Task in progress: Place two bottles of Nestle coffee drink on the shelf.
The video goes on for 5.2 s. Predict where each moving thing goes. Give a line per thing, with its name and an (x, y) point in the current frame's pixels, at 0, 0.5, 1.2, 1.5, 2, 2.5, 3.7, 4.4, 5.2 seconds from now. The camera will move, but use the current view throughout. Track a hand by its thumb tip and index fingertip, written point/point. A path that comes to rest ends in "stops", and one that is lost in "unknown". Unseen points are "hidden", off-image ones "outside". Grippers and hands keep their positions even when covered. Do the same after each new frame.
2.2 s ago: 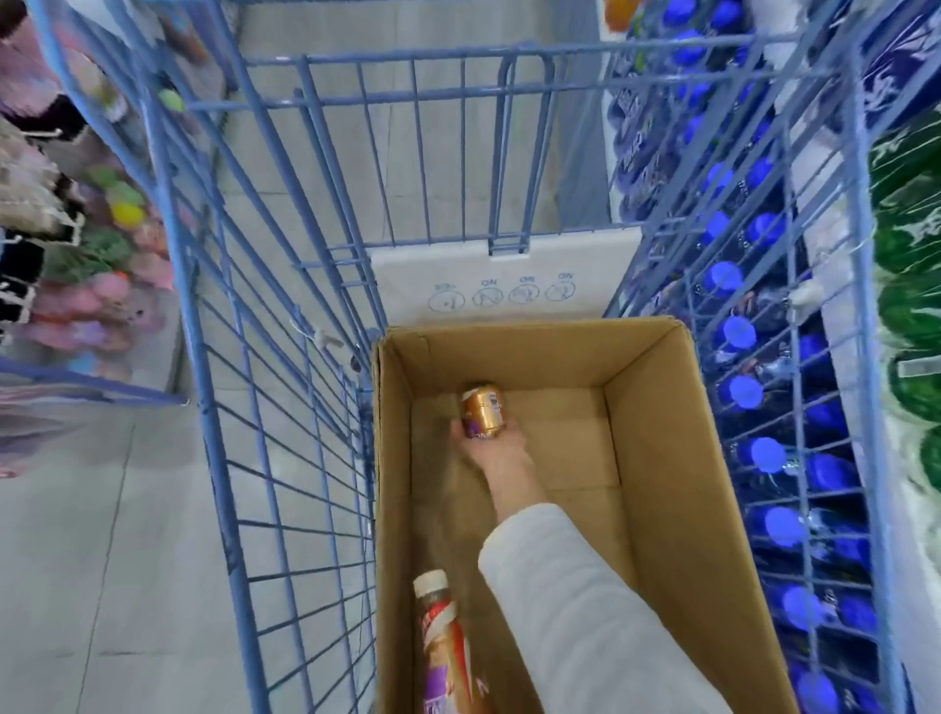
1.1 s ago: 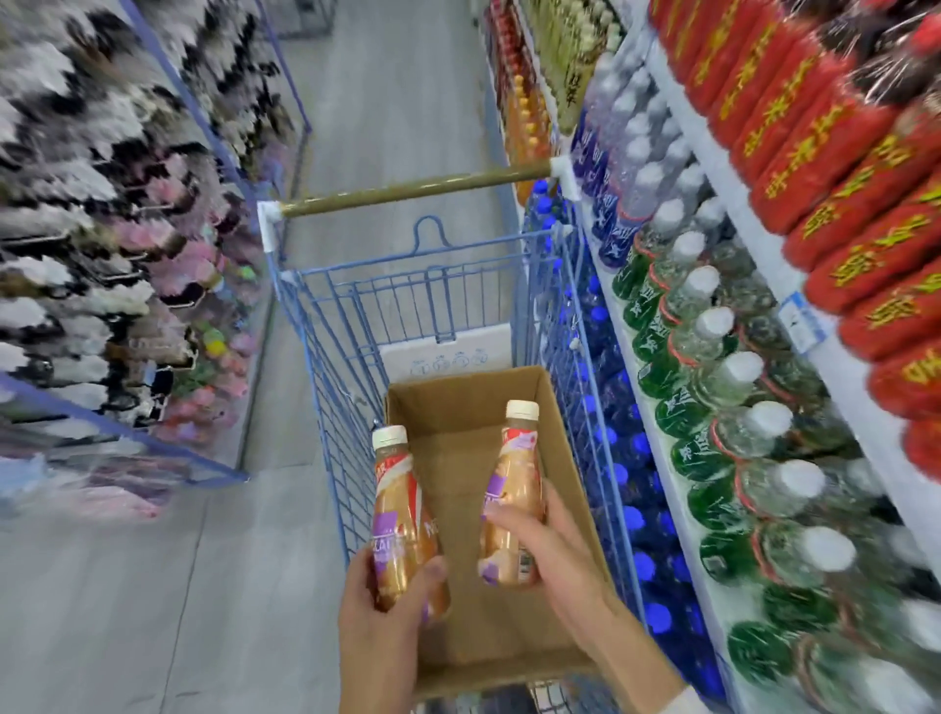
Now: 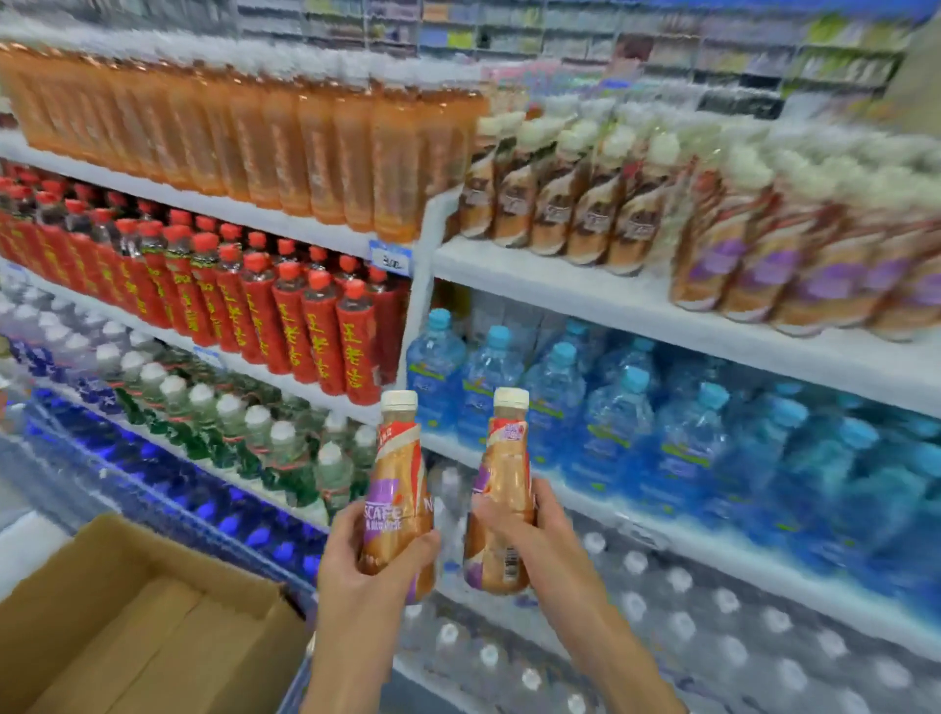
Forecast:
Nescafe coffee bottle with purple label: (397, 496) (825, 478) outside outside (932, 298) (928, 297) (905, 287) stops
Nescafe coffee bottle with purple label: (501, 492) (936, 516) outside outside outside outside outside outside outside
left hand: (434, 535)/(393, 500) (880, 550)/(806, 489) outside outside/(929, 289) outside/(892, 297) (940, 356)/(875, 303) (904, 346)/(860, 311) (907, 343)/(865, 315) (770, 299)/(735, 243)
right hand: (471, 503)/(484, 483) (907, 516)/(902, 500) outside outside outside outside (933, 342)/outside (926, 339)/outside (907, 322)/outside

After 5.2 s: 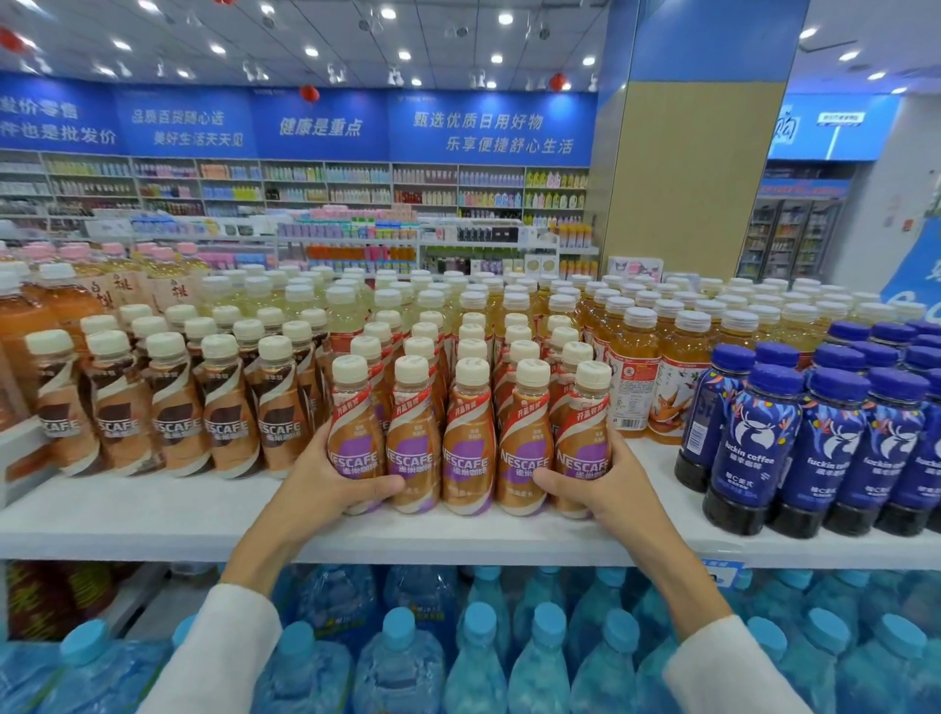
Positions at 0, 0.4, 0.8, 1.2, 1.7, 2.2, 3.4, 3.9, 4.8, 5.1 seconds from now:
left hand: (408, 491)/(378, 421) (410, 486)/(388, 423) (412, 485)/(385, 416) (388, 498)/(347, 437) (384, 495)/(345, 439) (383, 495)/(344, 435) (381, 499)/(350, 440) (378, 496)/(351, 437) (382, 496)/(350, 438) (376, 477)/(351, 435)
right hand: (535, 481)/(568, 412) (531, 481)/(566, 415) (529, 481)/(567, 413) (564, 495)/(596, 449) (554, 472)/(595, 430) (511, 448)/(561, 407) (387, 451)/(444, 396) (385, 450)/(442, 402) (559, 487)/(596, 440) (569, 469)/(599, 439)

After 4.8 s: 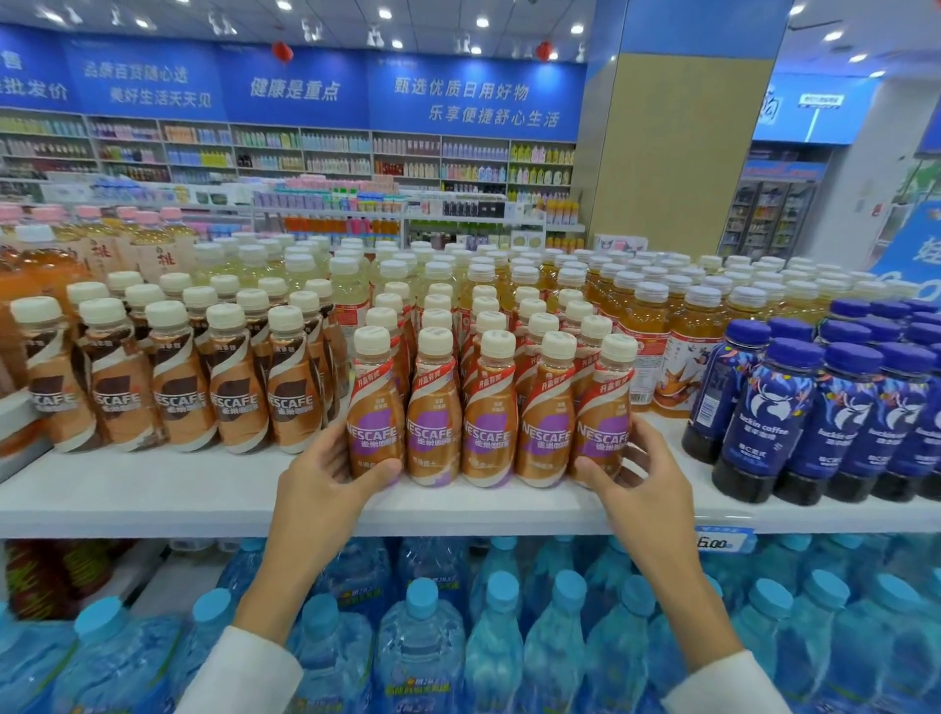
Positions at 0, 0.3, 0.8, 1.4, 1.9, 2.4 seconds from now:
left hand: (402, 470)/(366, 412) (397, 451)/(367, 409) (336, 365)/(381, 367) (345, 347)/(391, 357) (353, 359)/(388, 367) (340, 357)/(382, 362)
right hand: (578, 459)/(613, 413) (590, 441)/(617, 412) (631, 367)/(598, 371) (629, 347)/(591, 355) (615, 354)/(582, 365) (628, 346)/(588, 358)

